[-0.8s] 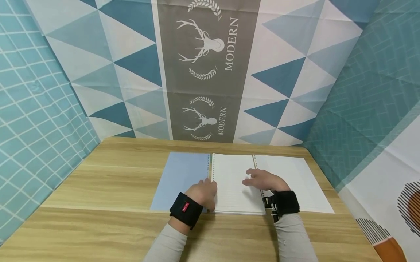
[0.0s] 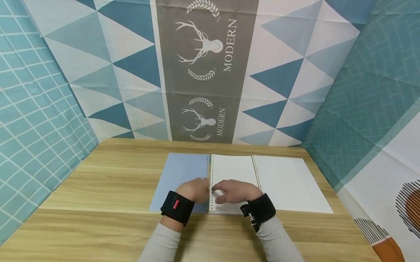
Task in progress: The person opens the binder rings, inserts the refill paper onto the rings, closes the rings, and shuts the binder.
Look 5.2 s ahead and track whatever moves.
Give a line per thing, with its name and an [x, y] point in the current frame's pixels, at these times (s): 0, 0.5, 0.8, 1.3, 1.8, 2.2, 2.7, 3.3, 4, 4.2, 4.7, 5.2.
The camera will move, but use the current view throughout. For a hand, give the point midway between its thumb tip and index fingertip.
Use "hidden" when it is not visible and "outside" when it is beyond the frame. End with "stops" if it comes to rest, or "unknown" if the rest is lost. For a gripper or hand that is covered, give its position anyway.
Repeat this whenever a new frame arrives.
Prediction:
left hand: [203, 195] [212, 179] [213, 178] [214, 167] [215, 163] [214, 166] [213, 170] [208, 185] [207, 192] [206, 195] [208, 201] [206, 202]

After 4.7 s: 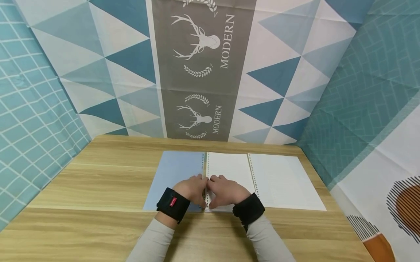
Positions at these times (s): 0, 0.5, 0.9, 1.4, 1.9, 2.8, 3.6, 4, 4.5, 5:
left hand: [203, 200] [202, 201] [203, 199] [204, 194] [211, 167] [219, 165] [247, 188] [259, 205] [264, 222] [265, 233]
right hand: [203, 198] [203, 198] [202, 197] [204, 192] [222, 162] [237, 150] [275, 155] [296, 171] [302, 183] [305, 190]

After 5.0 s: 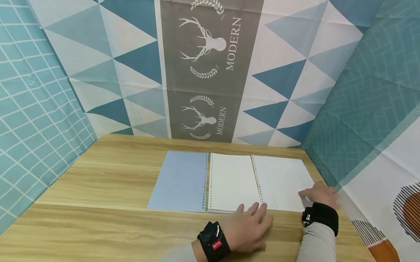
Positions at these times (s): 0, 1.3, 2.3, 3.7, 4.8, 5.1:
white punched refill sheet: [285, 183] [287, 183] [294, 177] [296, 161] [287, 154] [287, 154]
left hand: [269, 235] [266, 240] [267, 241] [254, 200] [228, 171] [222, 167]
right hand: [309, 193] [318, 190] [321, 181] [322, 168] [312, 158] [312, 156]

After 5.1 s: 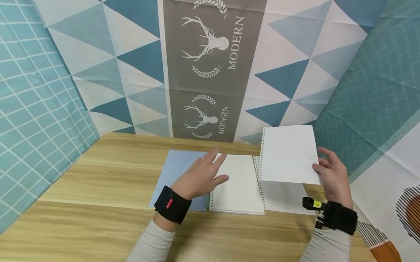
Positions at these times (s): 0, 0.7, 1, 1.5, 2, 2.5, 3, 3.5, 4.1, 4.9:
white punched refill sheet: [289, 154] [284, 152] [283, 151] [277, 149] [274, 147] [269, 147] [267, 147] [265, 146] [259, 147] [249, 148]
left hand: [223, 166] [215, 160] [213, 159] [210, 157] stops
right hand: [314, 156] [307, 156] [305, 154] [300, 151] [295, 149] [291, 148] [289, 147] [285, 146] [278, 146] [267, 146]

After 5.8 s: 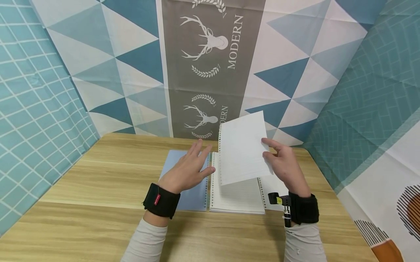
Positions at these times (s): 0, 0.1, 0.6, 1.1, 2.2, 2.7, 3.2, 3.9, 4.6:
white punched refill sheet: [244, 148] [244, 148] [242, 150] [242, 151] [239, 155] [232, 160] [229, 165] [230, 172] [233, 175]
right hand: [261, 146] [261, 146] [259, 147] [258, 148] [255, 152] [245, 155] [240, 158] [240, 164] [244, 167]

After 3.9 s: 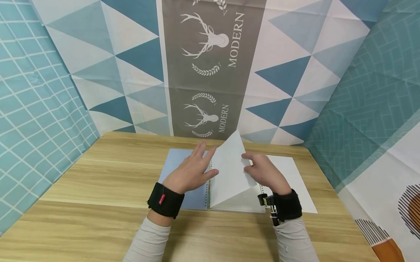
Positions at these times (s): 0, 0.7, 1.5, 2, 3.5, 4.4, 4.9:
white punched refill sheet: [231, 171] [233, 174] [233, 174] [234, 175] [235, 178] stops
right hand: [241, 163] [245, 166] [245, 167] [246, 168] [244, 173] [246, 179] [247, 178]

